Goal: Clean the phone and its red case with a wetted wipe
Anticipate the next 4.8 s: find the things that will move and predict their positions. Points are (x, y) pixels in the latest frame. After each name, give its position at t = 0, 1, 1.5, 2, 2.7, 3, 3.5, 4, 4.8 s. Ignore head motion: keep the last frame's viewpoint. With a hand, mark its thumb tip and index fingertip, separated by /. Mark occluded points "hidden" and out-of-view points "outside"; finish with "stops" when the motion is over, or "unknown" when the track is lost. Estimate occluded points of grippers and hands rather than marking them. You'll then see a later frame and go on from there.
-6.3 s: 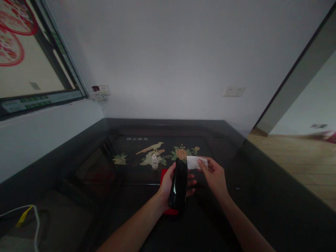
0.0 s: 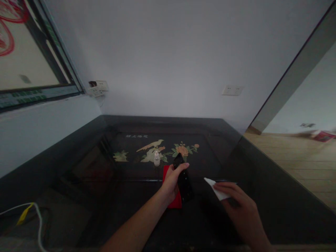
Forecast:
black smartphone: (184, 180) (185, 179) (184, 177) (186, 175) (195, 168) (193, 171) (189, 177) (187, 176) (187, 174)
red phone case: (172, 187) (172, 187) (172, 187) (172, 187) (174, 184) (180, 185) (183, 179) (185, 178) (185, 175)
white wipe: (217, 189) (233, 182) stops
left hand: (187, 164)/(182, 165) (184, 161)/(180, 163) (181, 158)/(180, 166) (174, 158)/(174, 167) (168, 170)/(166, 170) (175, 168)/(174, 170) (180, 163)/(179, 166) (181, 163)/(180, 167) (177, 160)/(178, 163)
right hand: (223, 197)/(214, 189) (183, 172)/(185, 180) (188, 170)/(190, 181) (189, 167)/(190, 174) (195, 157)/(197, 161) (191, 161)/(194, 166) (187, 167)/(191, 175) (190, 165)/(190, 176) (192, 172)/(188, 179)

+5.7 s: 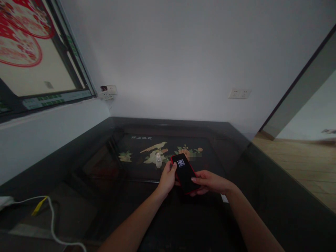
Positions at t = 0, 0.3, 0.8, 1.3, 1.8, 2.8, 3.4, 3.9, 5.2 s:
black smartphone: (185, 174) (185, 172) (184, 173) (189, 185) (190, 185) (195, 179) (190, 187) (188, 190) (188, 191)
red phone case: (185, 175) (185, 174) (184, 174) (189, 185) (190, 186) (195, 180) (190, 188) (188, 191) (188, 192)
left hand: (178, 162)/(178, 165) (176, 161)/(177, 163) (176, 161)/(177, 163) (184, 169)/(187, 169) (187, 169)/(187, 175) (194, 200)/(190, 187) (182, 167)/(182, 166) (179, 167)/(182, 168) (178, 172)/(180, 170)
right hand: (191, 181)/(186, 183) (192, 187)/(186, 189) (192, 187)/(187, 192) (194, 162)/(190, 165) (194, 162)/(190, 166) (198, 158)/(196, 163) (192, 163)/(190, 169) (189, 166)/(189, 169) (191, 168)/(189, 171)

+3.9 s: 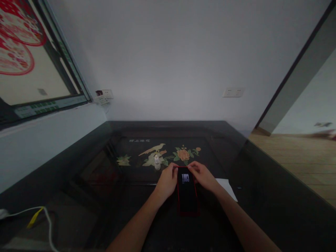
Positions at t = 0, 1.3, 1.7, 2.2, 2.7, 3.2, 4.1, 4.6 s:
left hand: (177, 168)/(180, 168) (177, 173)/(179, 170) (178, 173)/(179, 171) (180, 173)/(181, 174) (176, 175)/(180, 173) (176, 175)/(180, 174) (175, 171)/(178, 167) (179, 172)/(179, 170)
right hand: (187, 166)/(187, 169) (189, 168)/(188, 171) (189, 167)/(188, 171) (190, 168)/(189, 172) (189, 169)/(188, 173) (190, 169)/(189, 173) (191, 166)/(191, 170) (206, 153)/(206, 159)

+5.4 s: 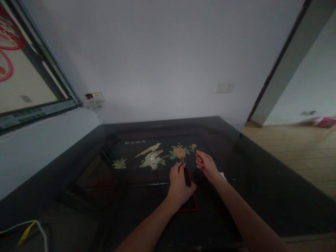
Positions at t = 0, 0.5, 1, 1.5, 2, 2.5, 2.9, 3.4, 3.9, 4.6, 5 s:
black smartphone: (187, 188) (186, 189) (186, 189) (186, 189) (186, 189) (185, 189) (185, 188) (185, 185) (185, 180) stops
red phone case: (187, 189) (186, 190) (186, 190) (186, 190) (186, 190) (185, 190) (185, 189) (185, 186) (185, 181) stops
left hand: (191, 183)/(187, 165) (189, 183)/(186, 165) (189, 182)/(185, 166) (190, 182)/(184, 164) (191, 183)/(184, 166) (189, 182)/(184, 166) (190, 180)/(183, 165) (182, 168)/(178, 161) (177, 163)/(179, 162) stops
right hand: (196, 151)/(197, 157) (195, 151)/(196, 157) (194, 152)/(196, 158) (194, 152)/(195, 158) (191, 154)/(192, 161) (187, 158)/(189, 165) (183, 164)/(185, 169) (182, 166)/(180, 168) (183, 162)/(182, 167) (181, 169)/(179, 171) (182, 169)/(179, 171)

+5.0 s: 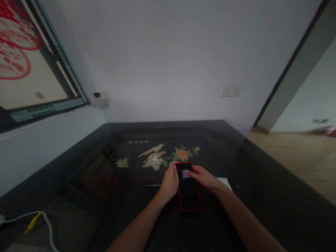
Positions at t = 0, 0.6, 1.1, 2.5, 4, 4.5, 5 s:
black smartphone: (188, 186) (189, 187) (188, 185) (190, 184) hidden (193, 172) (198, 178)
red phone case: (188, 187) (189, 188) (188, 185) (187, 190) (183, 191) (180, 193) (177, 190)
left hand: (177, 165)/(181, 165) (177, 165)/(181, 167) (178, 164)/(180, 166) (188, 171)/(186, 161) (187, 172)/(183, 168) (177, 170)/(175, 169) (175, 165)/(178, 165)
right hand: (185, 172)/(182, 174) (185, 172)/(182, 174) (186, 172)/(182, 172) (190, 165)/(192, 178) (185, 170)/(183, 173) (198, 155)/(195, 157) (196, 156)/(194, 158)

